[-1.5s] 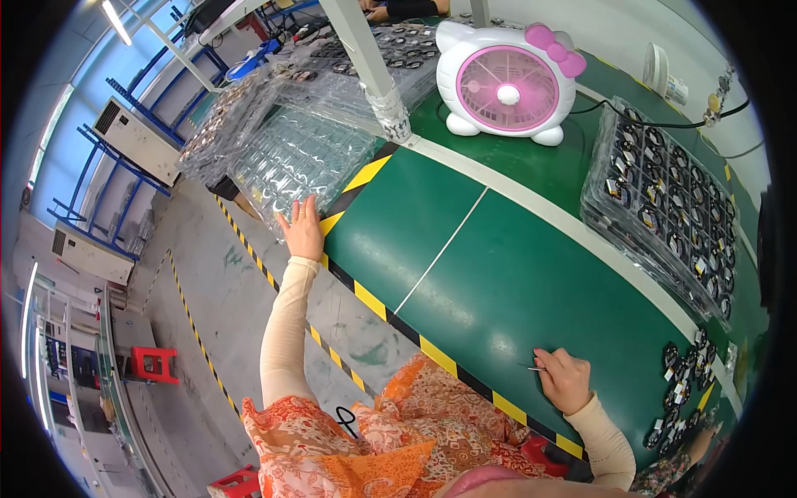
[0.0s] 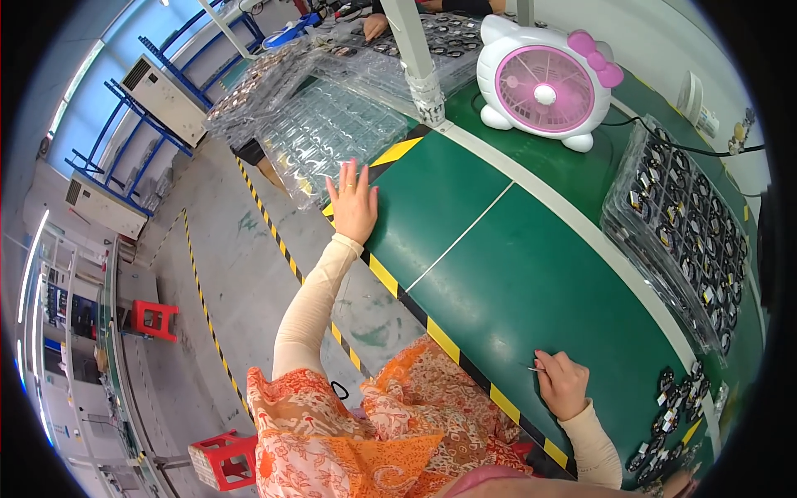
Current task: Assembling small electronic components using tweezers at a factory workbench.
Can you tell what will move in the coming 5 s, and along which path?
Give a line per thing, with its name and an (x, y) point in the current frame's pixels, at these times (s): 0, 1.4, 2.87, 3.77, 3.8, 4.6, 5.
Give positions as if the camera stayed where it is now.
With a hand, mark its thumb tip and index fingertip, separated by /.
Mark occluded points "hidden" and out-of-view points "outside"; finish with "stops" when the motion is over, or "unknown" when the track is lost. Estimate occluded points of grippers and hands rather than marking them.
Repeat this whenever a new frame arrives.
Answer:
empty clear plastic tray: (329, 139) (367, 137) stops
metal tweezers: (536, 370) (523, 368) (518, 365) (664, 338) (667, 339) hidden hidden
small stack of round black electronic modules: hidden (632, 206) (684, 263) (532, 219) (532, 215) (553, 227) (553, 227)
left hand: (377, 191)/(365, 167) (640, 209)/(630, 181) (689, 281)/(685, 251) (550, 219)/(546, 210) (549, 216)/(545, 207) (577, 319)/(599, 300) (575, 324)/(593, 318)
right hand: (541, 366)/(542, 356) (529, 370)/(532, 360) (530, 368)/(534, 363) (659, 349)/(663, 350) (664, 350)/(667, 352) (582, 345)/(592, 328) (598, 340)/(609, 327)

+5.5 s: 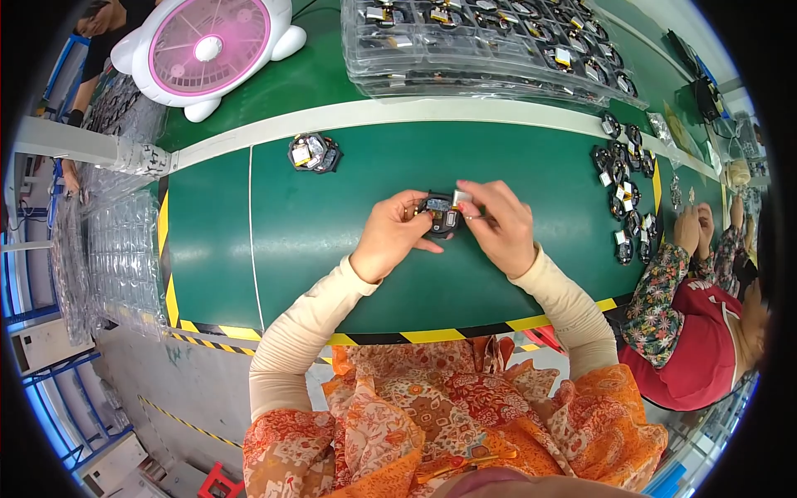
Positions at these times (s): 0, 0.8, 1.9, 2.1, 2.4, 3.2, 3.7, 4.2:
metal tweezers: hidden (476, 208) (474, 226) (474, 224) (470, 224) (473, 201) stops
round black electronic module with battery: (440, 215) (428, 205) (423, 201) (423, 200) (422, 200) (426, 203) (428, 202) hidden
left hand: (432, 213)/(444, 197) (421, 202)/(432, 188) (416, 199)/(427, 185) (416, 197)/(427, 184) (414, 197)/(424, 184) (418, 200)/(431, 187) (420, 201)/(429, 186) unknown
right hand: (472, 204)/(465, 188) (473, 206)/(459, 198) (464, 225)/(455, 210) (462, 224)/(454, 208) (460, 224)/(450, 209) (473, 198)/(457, 190) (477, 194)/(462, 185) (475, 195)/(461, 184)

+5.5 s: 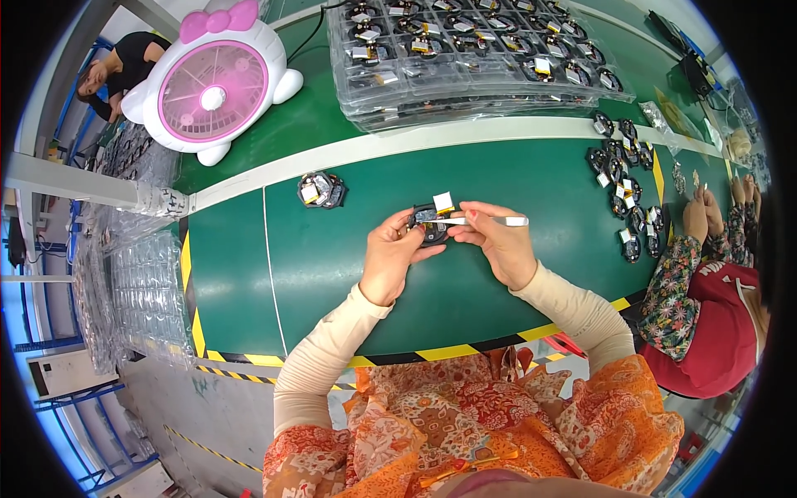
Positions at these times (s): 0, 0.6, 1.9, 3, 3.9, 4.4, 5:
metal tweezers: (476, 222) (460, 254) (480, 207) (474, 231) (488, 233) (483, 235) (471, 231)
round black electronic module with battery: (430, 225) (426, 221) (436, 243) (432, 242) (438, 245) stops
left hand: (421, 226)/(429, 209) (410, 212)/(424, 207) (443, 251)/(441, 216) (428, 235)/(424, 231) (434, 244)/(430, 241) (434, 244)/(429, 241) (435, 243)/(432, 222)
right hand: (475, 212)/(460, 204) (455, 253)/(444, 248) (468, 219)/(461, 211) (453, 247)/(448, 227) (461, 250)/(453, 233) (459, 250)/(453, 236) (459, 244)/(449, 223)

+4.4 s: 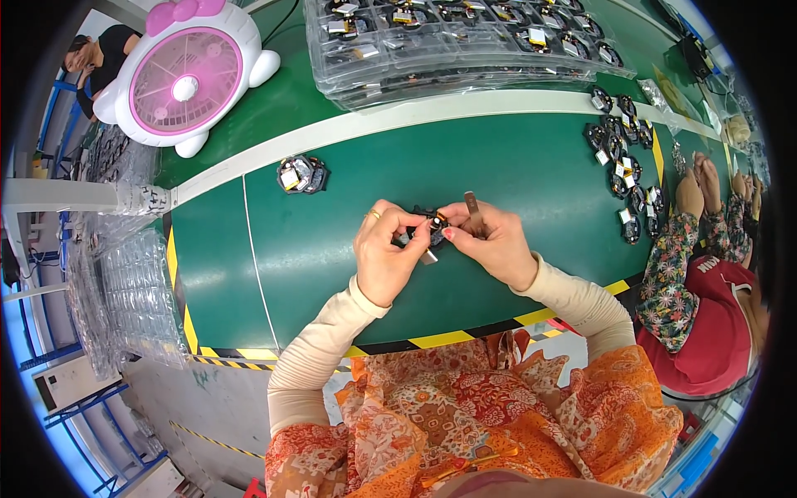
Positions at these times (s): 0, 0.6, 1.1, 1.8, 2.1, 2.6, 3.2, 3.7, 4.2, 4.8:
metal tweezers: (476, 215) (463, 212) (555, 138) (548, 58) (539, 15) (473, 188) (490, 202) (475, 216) (477, 210) (467, 222)
round black electronic module with battery: (427, 228) (428, 231) (533, 160) (557, 152) stops
round black electronic module with battery: (532, 39) (532, 39) (532, 39) (525, 38) (531, 35) (425, 207) (449, 218) (435, 212) (436, 229) (424, 228)
left hand: (423, 226)/(418, 223) (424, 225)/(421, 203) (423, 221)/(425, 197) (425, 213)/(431, 203) (421, 209)/(432, 199) (397, 197)/(426, 189) (422, 215)/(447, 221) (424, 218)/(434, 185) (435, 231)/(436, 203) (424, 224)/(416, 219)
right hand: (450, 232)/(443, 217) (450, 226)/(439, 204) (551, 144)/(552, 127) (521, 37)/(534, 36) (547, 29)/(545, 13) (482, 183)/(478, 166) (465, 206)/(461, 196) (462, 217)/(451, 191) (457, 218)/(466, 223) (450, 228)/(463, 236)

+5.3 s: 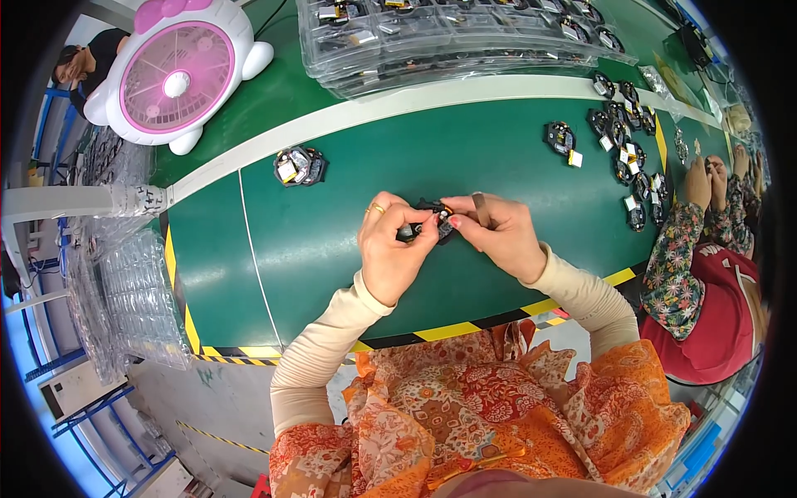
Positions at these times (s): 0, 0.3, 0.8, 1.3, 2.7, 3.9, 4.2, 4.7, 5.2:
round black electronic module with battery: (431, 223) (431, 224) (436, 227) (443, 236) (440, 219) (419, 206) stops
left hand: (427, 221)/(421, 216) (429, 223)/(420, 219) (431, 225)/(427, 213) (440, 232)/(424, 195) (432, 223)/(443, 193) (410, 204)/(422, 188) stops
right hand: (456, 220)/(480, 232) (458, 224)/(487, 234) (461, 228)/(461, 225) (465, 223)/(453, 214) (469, 213)/(466, 200) (470, 205)/(455, 197) (466, 222)/(451, 207) (466, 212)/(450, 201) (471, 202)/(454, 192)

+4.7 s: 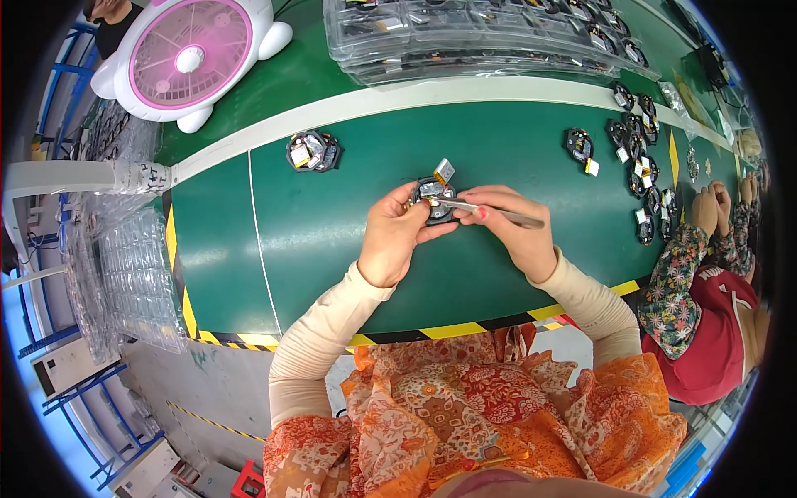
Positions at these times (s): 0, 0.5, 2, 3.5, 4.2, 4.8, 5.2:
metal tweezers: (492, 213) (491, 204) (495, 202) (457, 255) (458, 253) (500, 181) (519, 144)
round black electronic module with battery: (433, 200) (435, 200) (441, 201) (442, 203) (446, 201) (445, 205) (534, 135)
left hand: (426, 200)/(440, 186) (427, 201)/(439, 182) (433, 205)/(442, 181) (426, 190)/(445, 187) (425, 187)/(451, 193) (421, 195)/(430, 188) (318, 151)/(299, 123)
right hand: (482, 212)/(467, 199) (488, 202)/(472, 190) (494, 193)/(479, 186) (453, 247)/(441, 257) (452, 246)/(443, 258) (456, 237)/(461, 223) (524, 157)/(536, 152)

